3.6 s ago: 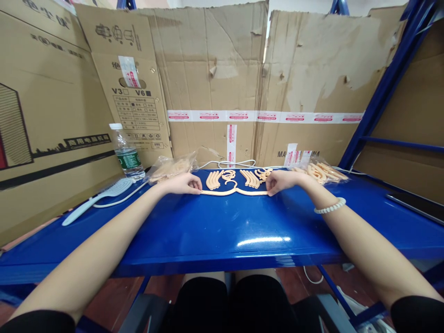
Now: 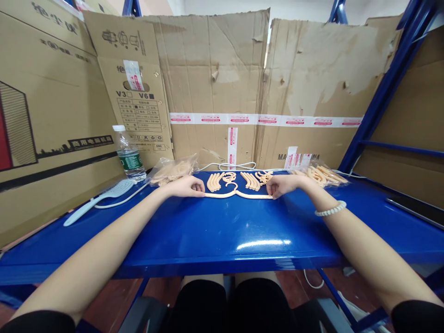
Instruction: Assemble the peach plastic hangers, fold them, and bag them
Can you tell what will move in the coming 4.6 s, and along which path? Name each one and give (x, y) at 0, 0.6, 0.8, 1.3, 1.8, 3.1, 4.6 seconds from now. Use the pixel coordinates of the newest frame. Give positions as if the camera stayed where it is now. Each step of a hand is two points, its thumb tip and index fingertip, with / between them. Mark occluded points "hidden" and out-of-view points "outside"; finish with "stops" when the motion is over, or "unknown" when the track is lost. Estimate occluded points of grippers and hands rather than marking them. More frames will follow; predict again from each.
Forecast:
peach plastic hanger arm: hidden hidden hidden hidden hidden (205, 181) (229, 175)
peach plastic hanger hook: hidden hidden hidden hidden hidden (228, 180) (242, 173)
left hand: (206, 196)/(203, 195) (205, 185)/(208, 186) (206, 186)/(209, 186) (205, 186)/(210, 186) (205, 185)/(209, 186) (204, 188)/(208, 191) (228, 193)/(220, 190)
right hand: (275, 199)/(272, 198) (273, 195)/(271, 194) (273, 195)/(271, 193) (273, 194)/(273, 193) (272, 195)/(274, 193) (236, 181)/(230, 179) (245, 173)/(245, 174)

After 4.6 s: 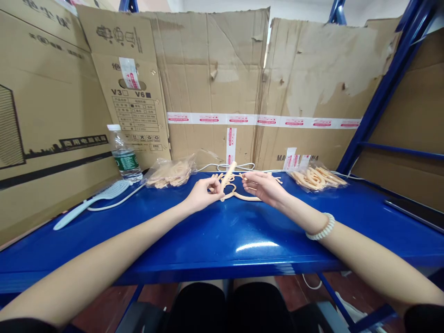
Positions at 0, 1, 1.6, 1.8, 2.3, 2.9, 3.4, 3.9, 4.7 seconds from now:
peach plastic hanger arm: (228, 177) (212, 188) (214, 192) (213, 192) (211, 184) (212, 183) (210, 182) (207, 188) (208, 188)
peach plastic hanger hook: (241, 175) (240, 177) (240, 179) (241, 178) (242, 176) (235, 176) (232, 175) (227, 181) (224, 186)
left hand: (226, 196)/(218, 192) (233, 199)/(223, 199) (235, 202)/(224, 202) (237, 202)/(224, 202) (233, 197)/(222, 192) (234, 197)/(230, 191) (233, 197)/(231, 191) (237, 199)/(230, 193) (236, 202)/(231, 196)
right hand: (244, 175)/(243, 175) (235, 193)/(238, 192) (232, 197)/(240, 196) (232, 197)/(240, 195) (233, 194)/(238, 194) (247, 174)/(245, 178) (245, 187)/(243, 190) (249, 168)/(247, 171) (240, 193)/(238, 184)

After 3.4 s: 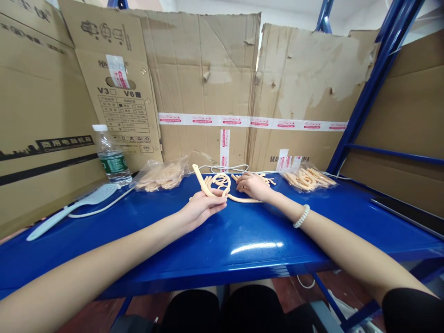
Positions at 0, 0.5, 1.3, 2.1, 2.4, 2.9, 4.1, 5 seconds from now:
peach plastic hanger arm: (203, 185) (200, 191) (201, 191) (201, 191) (200, 190) (202, 188) (210, 203) (215, 207)
peach plastic hanger hook: (225, 178) (220, 183) (217, 189) (216, 189) (215, 189) (217, 180) (227, 188) (231, 189)
peach plastic hanger arm: (237, 179) (232, 174) (239, 175) (235, 183) (234, 183) (237, 175) (242, 203) (247, 204)
left hand: (227, 200)/(224, 194) (230, 202)/(224, 195) (230, 205)/(224, 199) (227, 208)/(221, 202) (227, 206)/(220, 201) (227, 201)/(222, 196) (196, 204)/(192, 202) unknown
right hand: (239, 189)/(237, 192) (243, 170)/(240, 174) (233, 196)/(231, 186) (228, 205)/(228, 198) (228, 204)/(230, 199) (225, 199)/(231, 193) (254, 205)/(254, 202) (254, 209)/(255, 204)

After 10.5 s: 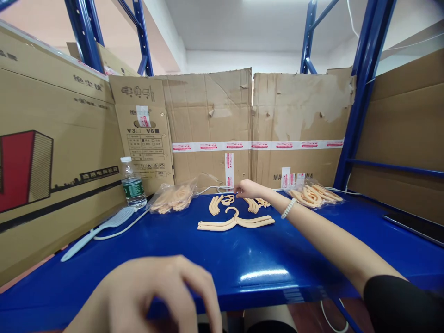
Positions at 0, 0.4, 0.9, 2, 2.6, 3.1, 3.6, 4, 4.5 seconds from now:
peach plastic hanger arm: (211, 206) (211, 206) (211, 206) (210, 206) (206, 203) (201, 191) (201, 191) (210, 199) (215, 220)
peach plastic hanger hook: hidden hidden (221, 199) (230, 188) (224, 189) (219, 190) (222, 187) (243, 199) (240, 203)
right hand: (238, 197)/(235, 196) (230, 202)/(228, 201) (223, 208)/(224, 205) (227, 187)/(231, 189) (218, 196)/(220, 192) (223, 193)/(225, 197) (223, 184)/(222, 186) (246, 197)/(242, 200) (243, 210)/(244, 207)

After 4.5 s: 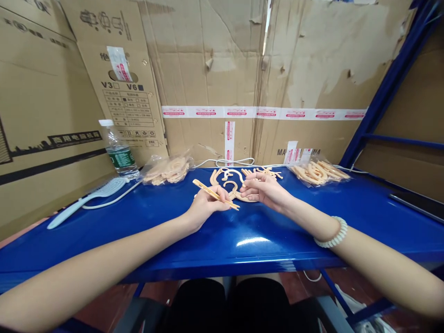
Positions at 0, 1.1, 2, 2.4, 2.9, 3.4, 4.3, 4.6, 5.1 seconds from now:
peach plastic hanger arm: (212, 192) (209, 193) (209, 183) (212, 183) (207, 182) stops
peach plastic hanger hook: (240, 176) (243, 174) (242, 173) (238, 177) (230, 172) (228, 171) (224, 182) (218, 184) (215, 177)
peach plastic hanger arm: (247, 178) (247, 178) (247, 178) (247, 178) (248, 173) (245, 177) (238, 174) (244, 173) (246, 177)
left hand: (234, 206)/(224, 203) (233, 199)/(224, 200) (231, 195)/(222, 188) (236, 201)/(230, 195) (230, 195)/(229, 190) (232, 194)/(229, 190) (235, 200)/(226, 194) (234, 202)/(225, 192) (233, 204)/(225, 195)
right hand: (243, 183)/(245, 180) (238, 198)/(240, 196) (238, 190)/(237, 193) (235, 194)/(235, 194) (249, 185)/(246, 183) (250, 170)/(247, 171) (241, 193)/(240, 178) (238, 195)/(237, 186) (237, 199)/(236, 191)

